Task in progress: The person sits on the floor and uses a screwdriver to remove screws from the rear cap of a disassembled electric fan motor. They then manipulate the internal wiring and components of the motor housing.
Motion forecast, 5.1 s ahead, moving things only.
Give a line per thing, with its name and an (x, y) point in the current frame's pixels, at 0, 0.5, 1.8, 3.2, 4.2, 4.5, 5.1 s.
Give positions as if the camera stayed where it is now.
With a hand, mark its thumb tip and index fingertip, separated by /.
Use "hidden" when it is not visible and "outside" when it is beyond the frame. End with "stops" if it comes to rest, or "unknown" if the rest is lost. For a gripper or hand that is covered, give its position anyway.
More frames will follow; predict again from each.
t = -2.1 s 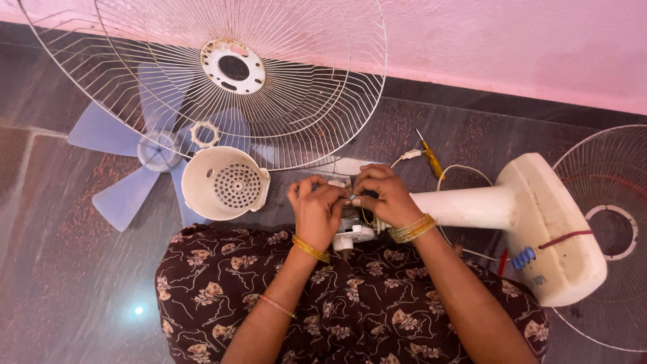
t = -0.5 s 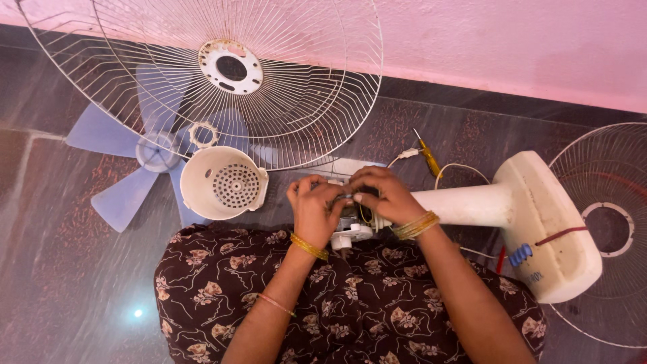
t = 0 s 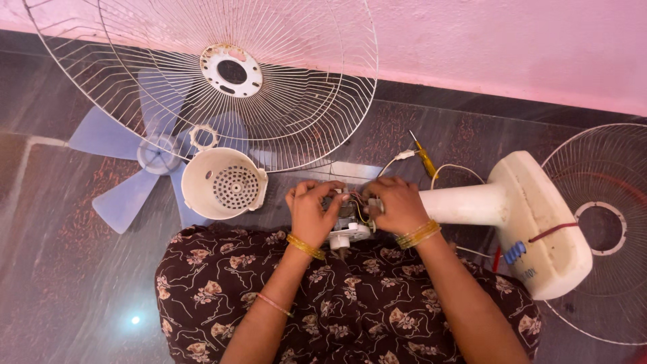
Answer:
left hand: (348, 196)/(342, 187) (344, 199)/(344, 185) (362, 182)/(362, 176) (359, 188)/(357, 187) (362, 188)/(360, 186) stops
right hand: (370, 212)/(367, 197) (371, 193)/(373, 187) (372, 196)/(366, 184) (367, 198)/(368, 191) stops

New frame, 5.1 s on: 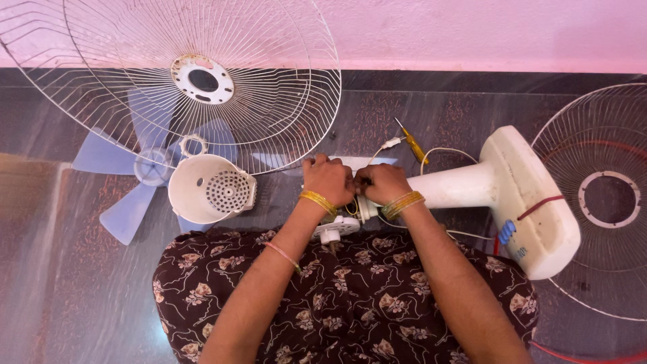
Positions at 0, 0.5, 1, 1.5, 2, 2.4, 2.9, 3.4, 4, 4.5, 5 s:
left hand: (349, 186)/(345, 184) (351, 186)/(346, 183) (339, 175)/(328, 171) (338, 191)/(342, 183) (338, 189)/(338, 187) (338, 190)/(338, 187) (339, 186)/(344, 181) (344, 188)/(346, 181) (342, 190)/(345, 185) (347, 189)/(343, 185) (342, 192)/(340, 188)
right hand: (358, 190)/(358, 184) (359, 191)/(357, 182) (355, 188)/(358, 184) (355, 190)/(357, 185) (359, 192)/(355, 182) (356, 206)/(363, 194) (362, 206)/(364, 200) (362, 206)/(363, 199) (351, 199)/(355, 191) (354, 194)/(354, 188) (355, 195)/(357, 189)

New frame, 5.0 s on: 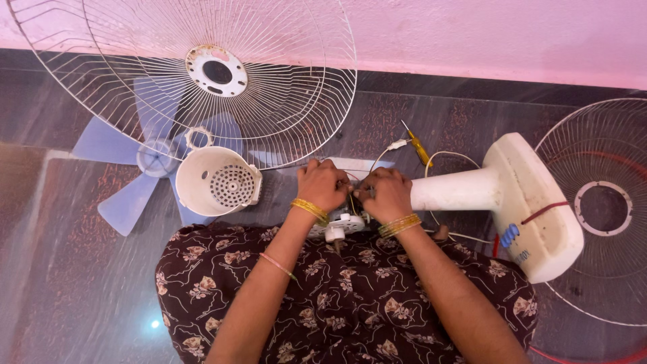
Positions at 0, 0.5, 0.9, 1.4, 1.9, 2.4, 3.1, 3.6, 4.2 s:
left hand: (348, 190)/(347, 187) (350, 189)/(346, 184) (353, 187)/(347, 183) (343, 179)/(341, 180) (334, 179)/(336, 178) (323, 185)/(319, 172) (329, 213)/(309, 185) (339, 219)/(315, 186) (349, 209)/(319, 177)
right hand: (361, 194)/(363, 188) (364, 199)/(359, 189) (362, 199)/(357, 192) (361, 201)/(358, 197) (358, 199)/(356, 194) (381, 177)/(379, 172) (537, 209)/(564, 192) (528, 189)/(550, 166) (514, 182)/(540, 155)

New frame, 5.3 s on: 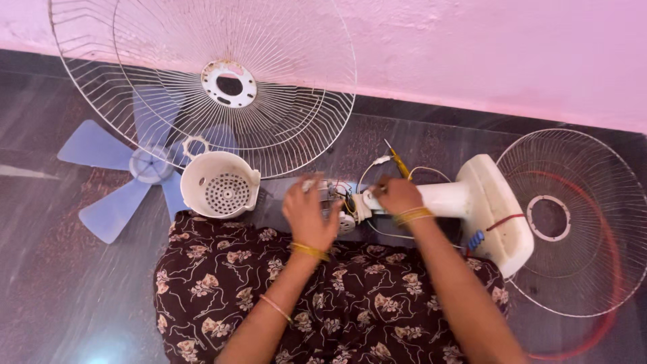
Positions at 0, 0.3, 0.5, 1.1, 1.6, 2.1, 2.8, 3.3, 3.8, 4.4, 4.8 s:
left hand: (339, 200)/(318, 177) (360, 213)/(362, 191) (367, 208)/(363, 187) (388, 209)/(375, 198) (374, 233)/(369, 207) (373, 234)/(372, 207) (374, 234)/(372, 206) (374, 235)/(372, 207) (374, 234)/(372, 206) (373, 236)/(373, 207) (384, 237)/(376, 202)
right hand: (369, 187)/(377, 184) (389, 192)/(386, 185) (386, 192)/(385, 186) (383, 186)/(385, 185) (374, 201)/(382, 188) (384, 189)/(378, 180) (387, 197)/(374, 185) (380, 193)/(386, 181) (385, 201)/(371, 178) (391, 194)/(385, 186) (387, 194)/(383, 187)

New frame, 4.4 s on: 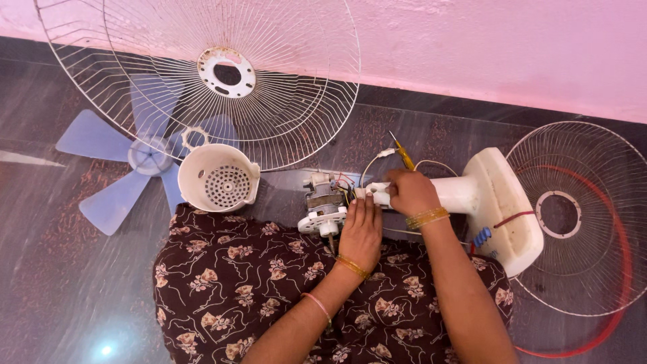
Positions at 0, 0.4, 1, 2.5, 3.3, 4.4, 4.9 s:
left hand: (373, 231)/(374, 201) (385, 233)/(378, 196) (389, 235)/(385, 201) (382, 234)/(381, 206) (356, 224)/(359, 204) (357, 227)/(363, 209) (358, 225)/(362, 210)
right hand: (393, 188)/(387, 179) (389, 188)/(385, 181) (387, 190)/(383, 179) (389, 191)/(371, 181) (379, 192)/(387, 189) (381, 201)/(370, 181) (365, 190)/(383, 189)

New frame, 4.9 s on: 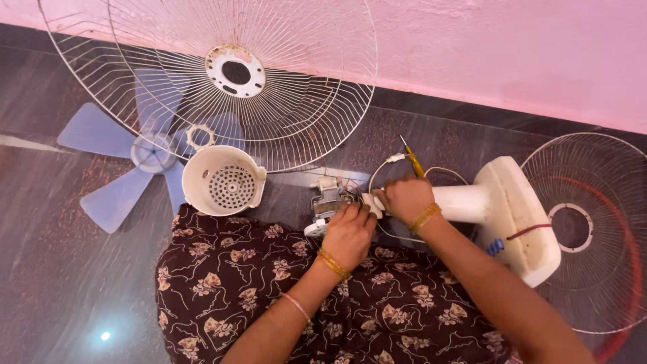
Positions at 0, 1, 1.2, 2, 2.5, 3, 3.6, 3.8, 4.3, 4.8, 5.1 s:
left hand: (368, 230)/(372, 216) (368, 230)/(371, 218) (367, 229)/(372, 215) (369, 229)/(373, 216) (367, 227)/(369, 219) (369, 229)/(372, 218) (367, 229)/(372, 218) (367, 229)/(371, 217) (368, 228)/(371, 215) (333, 196)/(317, 184) (329, 198)/(319, 198)
right hand: (375, 194)/(393, 193) (393, 206)/(384, 188) (390, 204)/(384, 187) (382, 186)/(390, 190) (382, 188)/(396, 195) (383, 184)/(395, 190) (398, 204)/(384, 189) (398, 201)/(384, 187) (380, 198)/(391, 191) (399, 216)/(401, 177) (412, 227)/(402, 183)

